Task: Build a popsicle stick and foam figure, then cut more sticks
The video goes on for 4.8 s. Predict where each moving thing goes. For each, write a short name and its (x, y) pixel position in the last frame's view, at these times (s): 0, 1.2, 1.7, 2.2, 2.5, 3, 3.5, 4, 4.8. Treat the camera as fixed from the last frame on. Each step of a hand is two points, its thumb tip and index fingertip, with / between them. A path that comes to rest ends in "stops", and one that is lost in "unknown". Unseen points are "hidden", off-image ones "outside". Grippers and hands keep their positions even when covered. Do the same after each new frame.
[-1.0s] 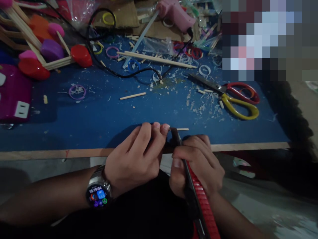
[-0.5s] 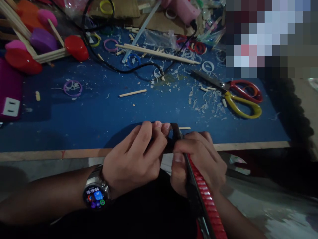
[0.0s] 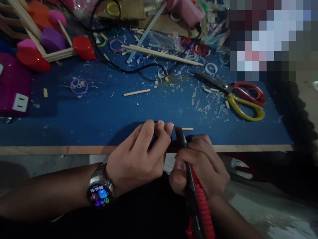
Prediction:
red and black utility knife: (193, 187) (190, 185) (198, 189) (262, 191) outside (315, 158) (260, 159) (217, 154) (212, 158)
thin round wooden stick: (173, 129) (174, 128) (173, 128) (177, 131) (182, 135) (184, 119) (182, 120) stops
left hand: (164, 136)/(172, 125) (163, 136)/(172, 127) (168, 149)/(173, 124) (173, 145)/(175, 124) (169, 135)/(181, 130) (172, 124)/(177, 121) (168, 124)/(176, 120) (171, 126)/(176, 124) (170, 126)/(172, 128)
right hand: (180, 158)/(175, 163) (177, 153)/(174, 158) (179, 151)/(178, 157) (211, 147)/(246, 146) (241, 138)/(268, 140) (268, 161)/(289, 109) (272, 161)/(247, 122) (215, 162)/(208, 129) (207, 167)/(206, 132)

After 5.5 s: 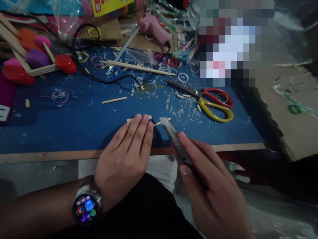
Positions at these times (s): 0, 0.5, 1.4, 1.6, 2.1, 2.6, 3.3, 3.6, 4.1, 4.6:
red and black utility knife: (186, 157) (181, 158) (179, 158) (179, 158) (177, 160) (177, 161) (176, 161) (173, 156) (175, 163) (172, 156)
right hand: (186, 166)/(179, 133) (180, 167)/(173, 135) (179, 166)/(172, 135) (179, 165)/(172, 135) (177, 167)/(169, 137) (176, 169)/(170, 139) (176, 169)/(165, 138) (173, 162)/(162, 132) (177, 171)/(165, 141) (173, 163)/(163, 132)

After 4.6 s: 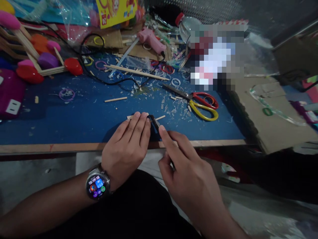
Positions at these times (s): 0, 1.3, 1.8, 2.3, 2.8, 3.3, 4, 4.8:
red and black utility knife: (166, 147) (169, 152) (169, 152) (167, 147) (174, 161) (201, 131) (172, 103) hidden
thin round wooden stick: (151, 121) (152, 122) (151, 121) (150, 121) (153, 123) (152, 122) (148, 121) (146, 81)
left hand: (146, 137)/(152, 119) (147, 137)/(151, 119) (146, 137)/(152, 119) (145, 137)/(151, 119) (145, 137)/(151, 119) (155, 148)/(151, 120) (145, 119)/(143, 123) (147, 82)/(143, 101)
right hand: (167, 153)/(158, 127) (171, 157)/(161, 132) (173, 156)/(161, 133) (170, 151)/(158, 127) (177, 167)/(165, 141) (200, 137)/(193, 114) (182, 106)/(170, 96) (147, 68)/(152, 100)

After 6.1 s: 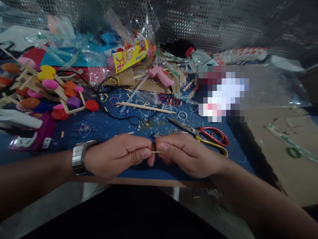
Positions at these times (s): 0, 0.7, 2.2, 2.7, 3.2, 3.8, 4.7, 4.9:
red and black utility knife: (158, 135) (158, 135) (200, 179) (189, 177) (184, 182) (177, 183) (167, 178) (168, 178)
thin round wooden stick: (155, 152) (156, 151) (161, 153) (161, 155) stops
left hand: (152, 152)/(150, 167) (155, 152)/(151, 167) (163, 156)/(163, 150) (164, 172)/(159, 154) (165, 180)/(159, 154) (168, 184)/(159, 153) (150, 171)/(157, 153) (152, 172)/(158, 153)
right hand: (157, 146)/(164, 167) (157, 146)/(163, 166) (199, 182)/(191, 162) (188, 179)/(178, 159) (184, 186)/(173, 161) (178, 193)/(166, 163) (169, 190)/(162, 161) (169, 189)/(162, 163)

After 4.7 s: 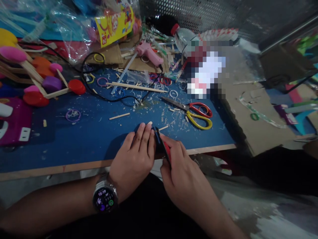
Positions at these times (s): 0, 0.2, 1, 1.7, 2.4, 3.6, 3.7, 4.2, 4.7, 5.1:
right hand: (168, 161)/(159, 137) (168, 159)/(159, 138) (167, 152)/(158, 138) (169, 154)/(159, 139) (174, 160)/(164, 133) (172, 159)/(162, 137) (172, 159)/(161, 135) (167, 153)/(158, 130) (171, 156)/(160, 134) (173, 159)/(161, 136)

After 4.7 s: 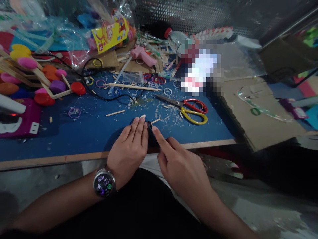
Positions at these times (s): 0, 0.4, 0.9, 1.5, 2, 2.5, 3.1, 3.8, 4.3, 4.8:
red and black utility knife: (157, 140) (157, 141) (158, 141) (181, 133) (172, 111) (153, 108) stops
thin round wooden stick: (149, 124) (149, 125) (149, 125) (150, 124) (146, 123) (138, 122) (130, 92) (135, 77) (128, 86) (125, 93)
left hand: (145, 141)/(148, 122) (144, 139)/(148, 123) (144, 139)/(148, 123) (153, 148)/(149, 123) (144, 124)/(145, 125) (131, 124)/(133, 122) (128, 94)/(123, 108) (107, 72)/(122, 92) (121, 82)/(103, 98) (120, 81)/(109, 97)
right hand: (163, 150)/(152, 129) (164, 152)/(153, 131) (166, 155)/(155, 134) (182, 140)/(177, 119) (174, 113)/(165, 101) (157, 108)/(160, 125) (129, 73)/(139, 100) (150, 64)/(149, 90) (144, 70)/(147, 96) (140, 79)/(149, 101)

